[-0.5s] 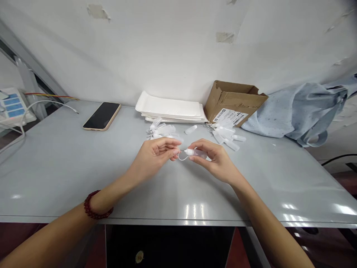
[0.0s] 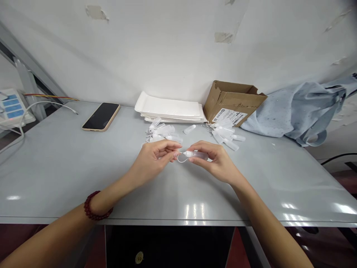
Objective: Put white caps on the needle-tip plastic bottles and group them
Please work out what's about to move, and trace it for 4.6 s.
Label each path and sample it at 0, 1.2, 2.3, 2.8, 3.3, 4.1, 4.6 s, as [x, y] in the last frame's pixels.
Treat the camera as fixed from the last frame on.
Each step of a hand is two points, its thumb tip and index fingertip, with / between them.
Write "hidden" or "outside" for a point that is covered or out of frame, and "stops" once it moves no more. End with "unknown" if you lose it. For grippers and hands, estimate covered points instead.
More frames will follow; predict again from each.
small translucent needle-tip bottle with white cap: [194, 154] [195, 151] [192, 156] [192, 155] [193, 155] [190, 157] [176, 150]
left hand: [180, 153]/[183, 148] [178, 149]/[182, 149] [178, 155]/[182, 161] [179, 155]/[182, 161] [179, 155]/[181, 157] [176, 156]/[180, 162] [167, 155]/[164, 161]
right hand: [190, 159]/[186, 154] [190, 155]/[187, 149] [187, 159]/[183, 154] [187, 159]/[184, 153] [188, 158]/[185, 152] [185, 160]/[182, 156] [191, 144]/[188, 130]

